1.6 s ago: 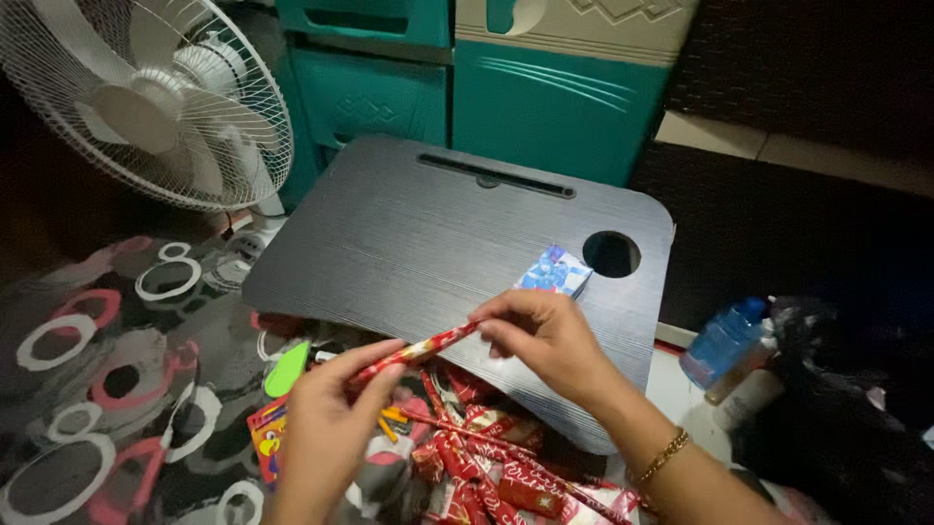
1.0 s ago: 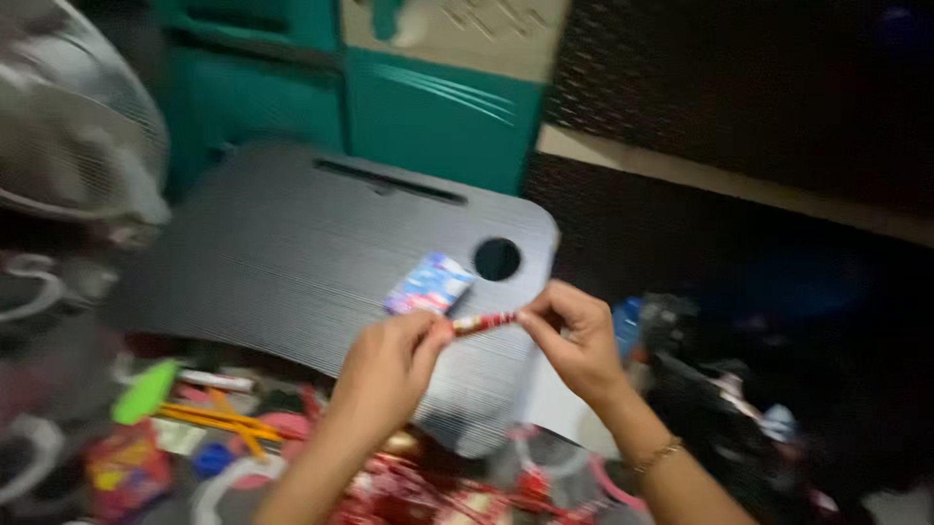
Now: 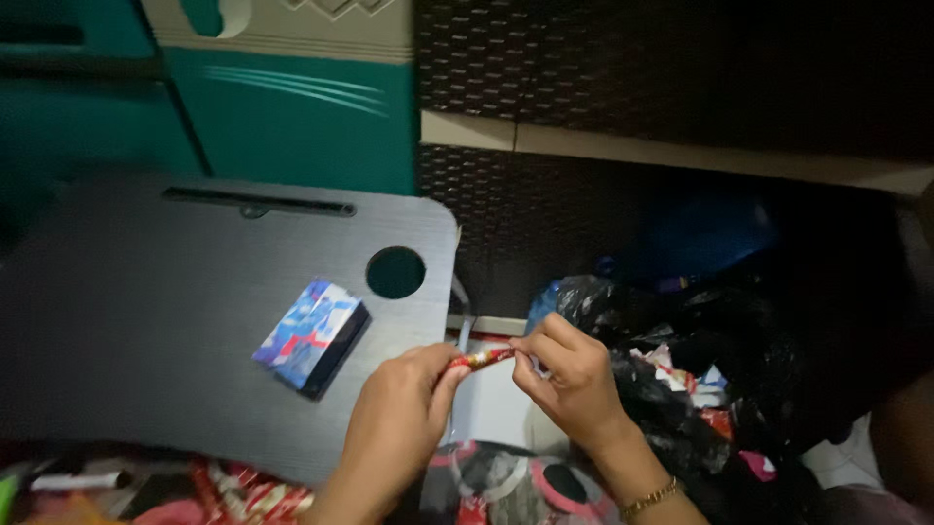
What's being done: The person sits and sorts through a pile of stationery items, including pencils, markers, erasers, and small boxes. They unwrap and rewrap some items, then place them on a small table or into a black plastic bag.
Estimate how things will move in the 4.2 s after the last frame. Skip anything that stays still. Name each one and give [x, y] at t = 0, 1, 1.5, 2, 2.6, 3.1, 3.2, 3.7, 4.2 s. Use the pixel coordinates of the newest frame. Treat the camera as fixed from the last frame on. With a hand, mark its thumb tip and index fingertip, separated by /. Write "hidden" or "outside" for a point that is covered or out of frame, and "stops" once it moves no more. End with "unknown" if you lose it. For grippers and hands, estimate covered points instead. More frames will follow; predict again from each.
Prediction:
white digital thermometer with blue cap: [473, 360] [548, 317] [555, 326] [571, 322] [529, 303] [566, 328] [659, 307] hidden hidden
red wrapping paper sleeve: [479, 359] [548, 317] [555, 326] [569, 323] [526, 305] [564, 331] [650, 317] hidden hidden
black plastic bag: [674, 386] [674, 386] [674, 386] [674, 386] [674, 386] [674, 386] [674, 386] [612, 388] [562, 390]
left hand: [462, 366]/[459, 363] [522, 336]/[527, 323] [524, 340]/[531, 331] [541, 334]/[560, 336] [502, 330]/[509, 328] [549, 375]/[545, 365] [554, 373]/[556, 332] [516, 423]/[498, 418] [528, 435]/[515, 381]
right hand: [516, 353]/[520, 345] [687, 354]/[689, 358] [609, 324]/[614, 286] [601, 323]/[612, 317] [661, 360]/[680, 350] [557, 344]/[559, 316] [666, 289]/[676, 281] [645, 388]/[643, 373] [558, 397]/[554, 400]

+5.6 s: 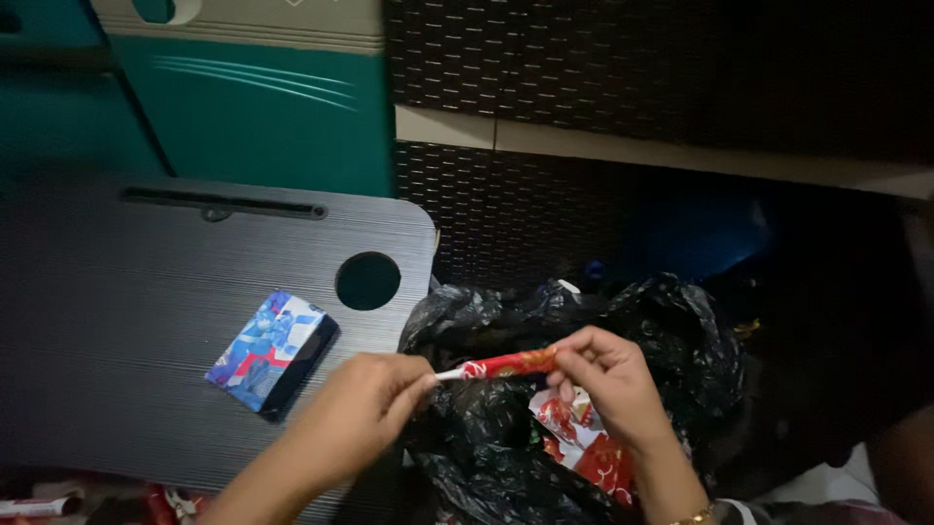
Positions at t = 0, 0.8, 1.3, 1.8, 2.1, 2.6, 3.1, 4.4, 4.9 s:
white digital thermometer with blue cap: [496, 366] [467, 374] [511, 326] [524, 345] [521, 355] [501, 340] [476, 280] outside outside
red wrapping paper sleeve: [512, 363] [473, 370] [515, 324] [531, 340] [526, 350] [496, 339] [515, 348] [584, 389] [576, 412]
left hand: [434, 383]/[420, 399] [402, 416]/[407, 442] [448, 358]/[449, 347] [463, 385]/[465, 364] [473, 398]/[463, 412] [473, 376]/[460, 390] [440, 318]/[428, 357] outside [162, 519]/[158, 514]
right hand: [562, 351]/[551, 350] [593, 348]/[583, 340] [594, 358]/[597, 349] [566, 329]/[564, 319] [556, 332]/[558, 332] [497, 363]/[494, 365] [554, 352]/[548, 346] [595, 373]/[616, 378] [588, 370]/[602, 370]

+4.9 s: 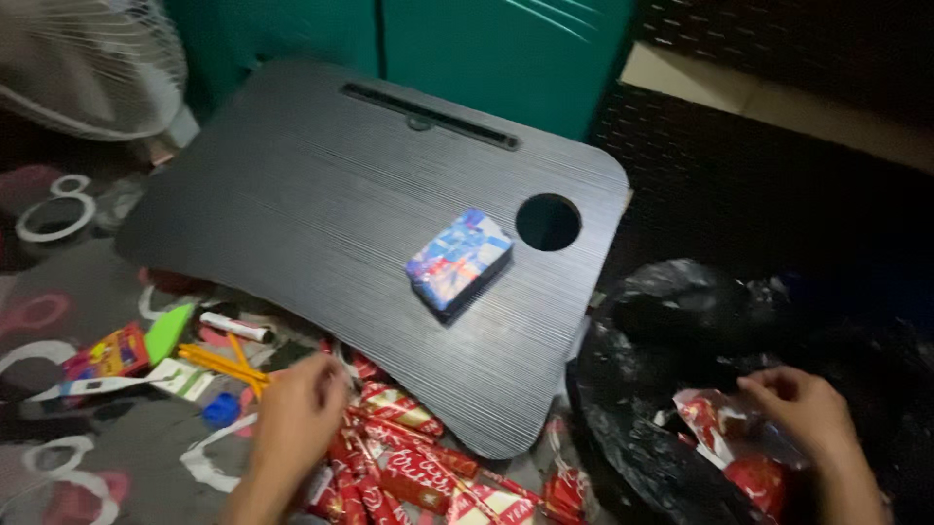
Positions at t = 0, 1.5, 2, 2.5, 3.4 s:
small red packet with gold snowflake: hidden [614, 366] [692, 354] [676, 354] [662, 341]
left hand: [341, 376]/[336, 370] [600, 366]/[620, 368] [683, 346]/[713, 354] [663, 341]/[677, 340] [645, 343]/[649, 332]
right hand: [743, 381]/[757, 386] [697, 359]/[698, 344] [725, 355]/[715, 353] [751, 403]/[762, 410] [735, 391]/[741, 384]

